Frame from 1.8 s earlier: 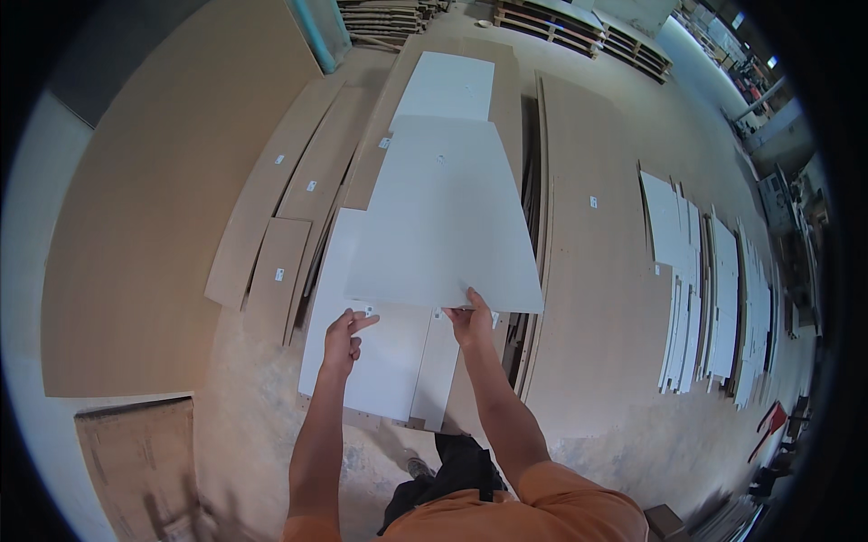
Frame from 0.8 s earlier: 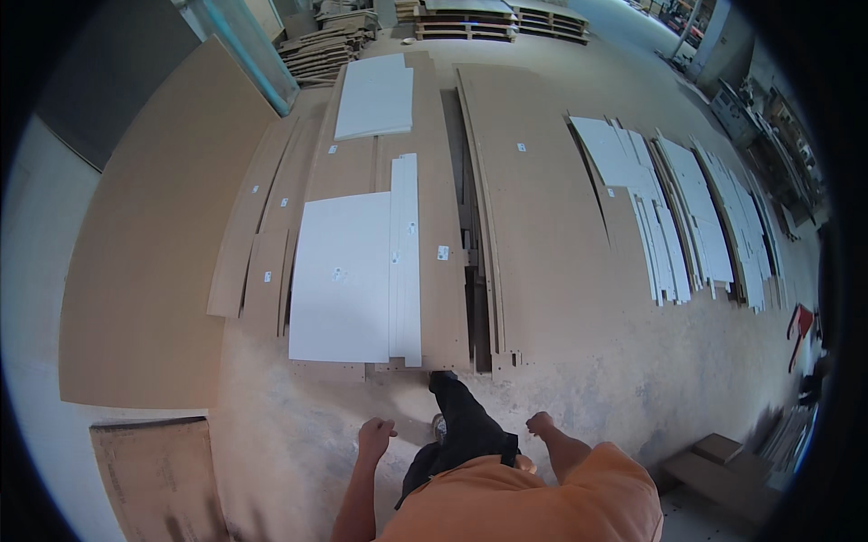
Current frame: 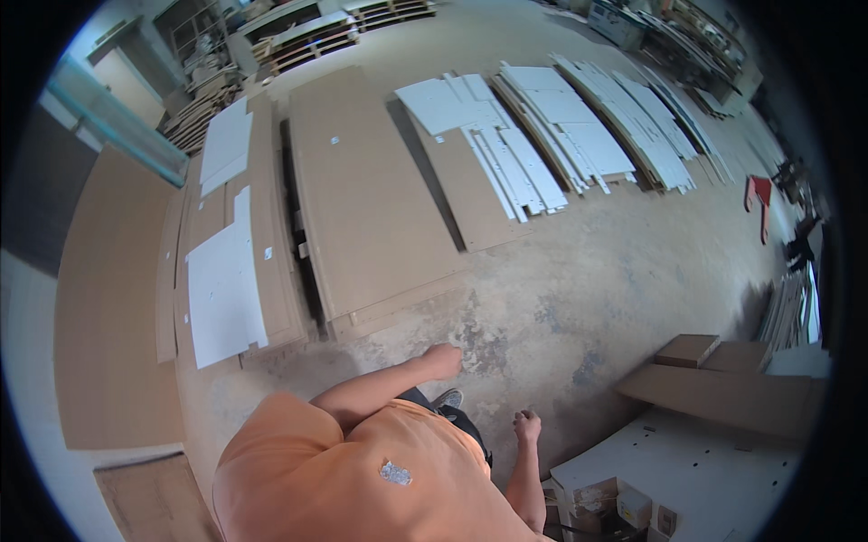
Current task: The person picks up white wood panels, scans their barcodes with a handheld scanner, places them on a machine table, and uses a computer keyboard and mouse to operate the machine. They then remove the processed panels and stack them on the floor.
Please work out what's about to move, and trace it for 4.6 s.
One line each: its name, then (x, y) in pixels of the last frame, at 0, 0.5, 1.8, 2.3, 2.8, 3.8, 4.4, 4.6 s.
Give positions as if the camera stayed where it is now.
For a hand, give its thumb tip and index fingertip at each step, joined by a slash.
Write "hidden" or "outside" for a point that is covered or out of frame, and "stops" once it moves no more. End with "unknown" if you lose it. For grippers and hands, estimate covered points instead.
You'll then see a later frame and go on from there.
black handheld barcode scanner: hidden hidden (806, 378) (806, 378) (806, 378) (806, 378) (807, 341) (806, 341)
left hand: (457, 365)/(451, 363) (604, 326)/(599, 325) (748, 299)/(745, 297) (773, 320)/(770, 316) (801, 326)/(797, 327) (800, 312)/(795, 314) (809, 343)/(807, 345) (807, 343)/(805, 344)
right hand: (518, 413)/(520, 413) (628, 286)/(631, 290) (774, 271)/(772, 276) (791, 296)/(790, 299) (783, 364)/(781, 368) (799, 384)/(799, 390) (811, 351)/(813, 347) (814, 344)/(813, 349)

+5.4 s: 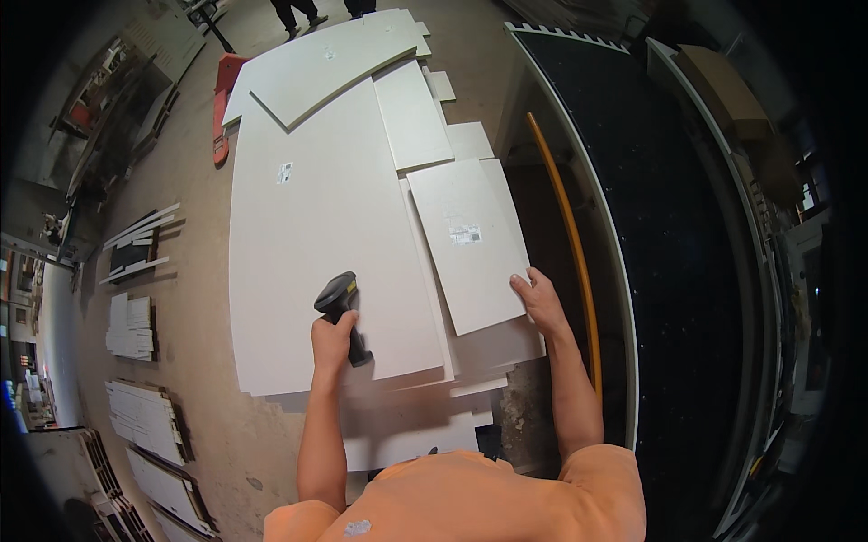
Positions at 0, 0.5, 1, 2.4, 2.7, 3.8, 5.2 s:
black handheld barcode scanner: (342, 309) (356, 422) (294, 494) outside outside outside (186, 513)
small narrow white panel: (468, 241) (470, 391) (277, 452) (179, 535) (177, 539) (185, 526) hidden
left hand: (355, 313)/(352, 329) (375, 447)/(377, 435) (301, 524)/(287, 508) outside outside outside (190, 514)/(190, 512)
right hand: (513, 275)/(512, 279) (512, 437)/(519, 429) (358, 477)/(364, 463) (172, 518)/(180, 519) (171, 527)/(176, 525) (186, 522)/(188, 516) (267, 535)/(269, 535)

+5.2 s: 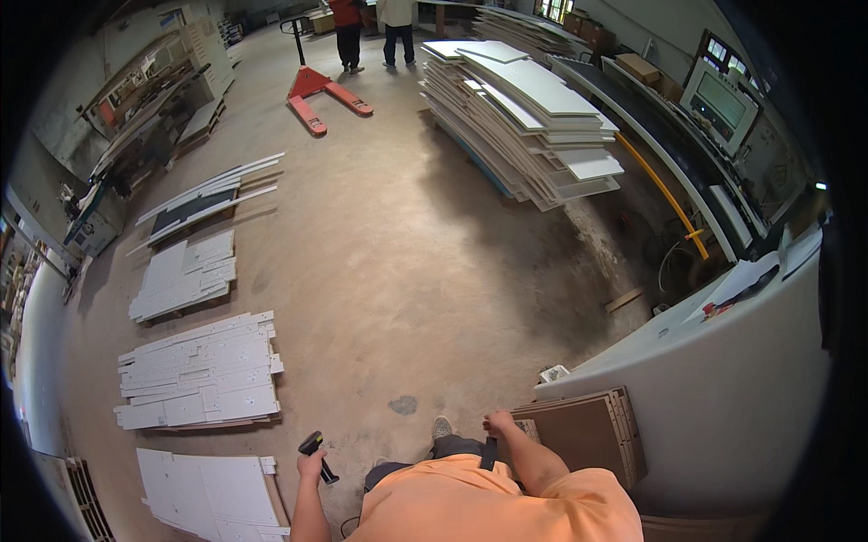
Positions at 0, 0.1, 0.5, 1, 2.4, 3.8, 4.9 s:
black handheld barcode scanner: (316, 453) (345, 410) (369, 338) (407, 214) (462, 70) (456, 89) (662, 154)
squarish white panel with label: (491, 50) (491, 50) (491, 50) (491, 50) (499, 42) (511, 67) (688, 171)
left hand: (324, 453)/(318, 454) (353, 417)/(341, 419) (378, 342)/(365, 344) (413, 216)/(404, 223) (468, 71)/(462, 74) (457, 89)/(459, 92) (658, 153)/(654, 151)
right hand: (482, 415)/(482, 418) (497, 409)/(495, 412) (505, 359)/(502, 362) (510, 180)/(508, 184) (496, 75)/(502, 70) (531, 107)/(537, 114) (677, 212)/(679, 214)

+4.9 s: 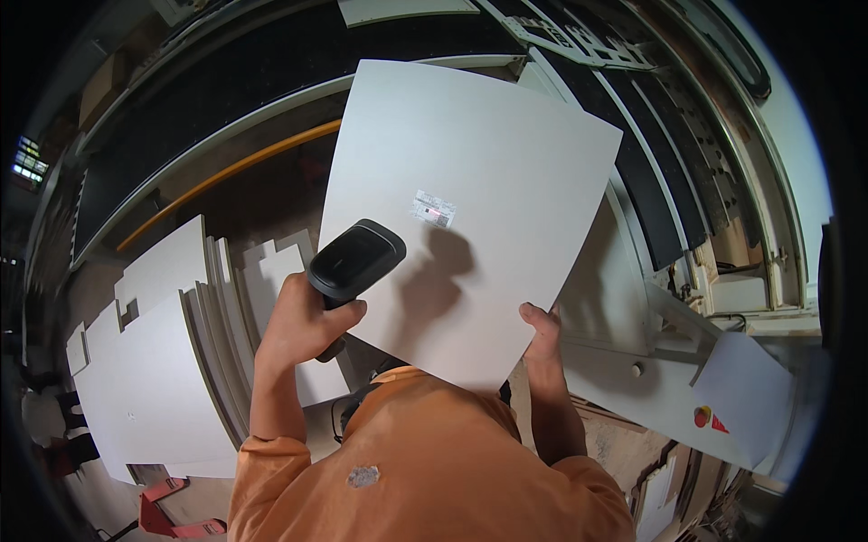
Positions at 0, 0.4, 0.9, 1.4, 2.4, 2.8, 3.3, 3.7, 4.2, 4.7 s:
black handheld barcode scanner: (350, 274) (370, 142) (315, 69) (379, 42) (285, 98) (265, 91) (227, 113) (224, 110) (247, 93) (262, 84)
squarish white panel with label: (448, 217) (473, 55) (449, 36) (489, 26) outside outside outside outside outside outside
white panel with groove and drilled holes: (407, 8) (407, 8) (407, 8) (399, 2) (302, 45) (303, 65) (272, 79) (274, 78) (297, 62) (305, 54)
left hand: (357, 304)/(342, 302) (381, 162)/(369, 162) (326, 75)/(316, 74) (374, 50)/(365, 51) (287, 91)/(285, 103) (267, 90)/(267, 97) (228, 111)/(230, 119) (227, 109)/(229, 116) (251, 90)/(252, 98) (265, 81)/(271, 88)
right hand: (526, 306)/(518, 285) (522, 180)/(508, 164) (518, 127)/(506, 126) (550, 104)/(540, 105) (484, 35)/(476, 36) (457, 46)/(458, 54) (392, 52)/(414, 33) (402, 37)/(425, 22) (422, 35)/(443, 21) (432, 31)/(449, 21)

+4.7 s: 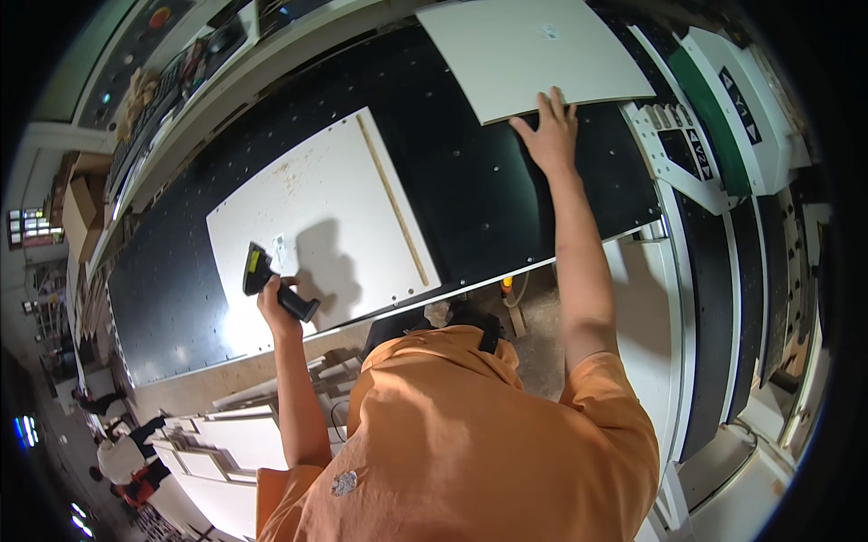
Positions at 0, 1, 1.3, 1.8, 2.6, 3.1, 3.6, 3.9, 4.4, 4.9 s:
black handheld barcode scanner: (270, 280) (268, 281) (290, 228) (313, 239) (248, 356) (310, 417) outside outside outside outside
squarish white panel with label: (536, 51) (425, 90) (425, 90) (425, 90) (425, 90) hidden hidden hidden hidden hidden
white panel with groove and drilled holes: (315, 230) (251, 275) (274, 262) (284, 255) (323, 247) (327, 289) outside outside outside outside
yellow air blow gun: (507, 283) (520, 354) (405, 390) (421, 332) (463, 299) (483, 284) hidden hidden hidden hidden
left hand: (273, 278)/(286, 280) (274, 286)/(288, 284) (296, 231)/(307, 234) (321, 245)/(328, 246) (256, 358)/(258, 359) (316, 419)/(315, 413) outside outside outside outside
right hand: (515, 120)/(543, 95) (520, 383)/(518, 360) (423, 416)/(430, 399) (438, 351)/(448, 346) (533, 252)/(531, 253) (433, 215)/(441, 198) (433, 442)/(424, 432) outside/(440, 536) outside outside

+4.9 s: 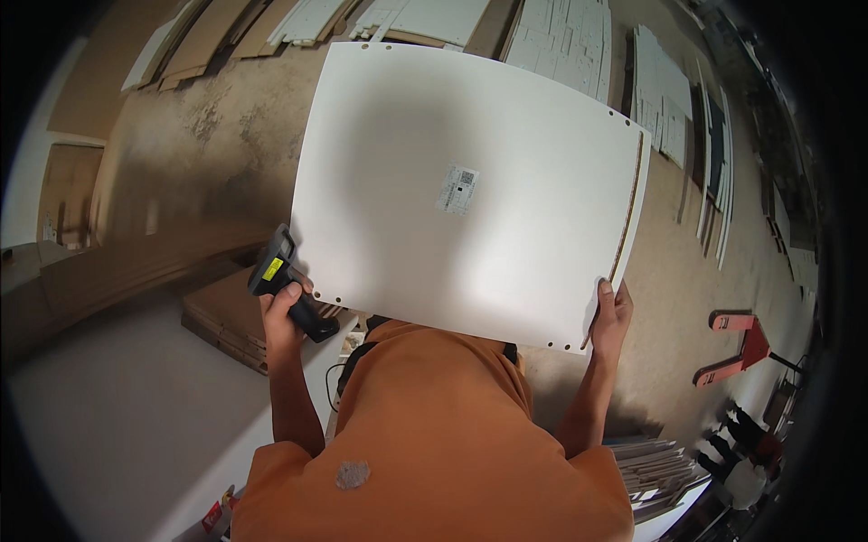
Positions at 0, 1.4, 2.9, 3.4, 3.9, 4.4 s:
black handheld barcode scanner: (283, 278) (278, 26) (341, 34) (386, 11) (494, 132) (551, 329)
white panel with groove and drilled holes: (460, 191) (375, 18) (449, 5) (449, 5) (449, 5) hidden
left hand: (293, 285)/(289, 259) (284, 26)/(289, 25) (343, 35)/(337, 40) (372, 12)/(376, 11) (472, 119)/(492, 123) (538, 316)/(541, 315)
right hand: (605, 276)/(598, 267) (478, 69)/(464, 69) (427, 70)/(426, 75) (388, 154)/(389, 160) (391, 240)/(392, 244) (359, 247)/(361, 243)

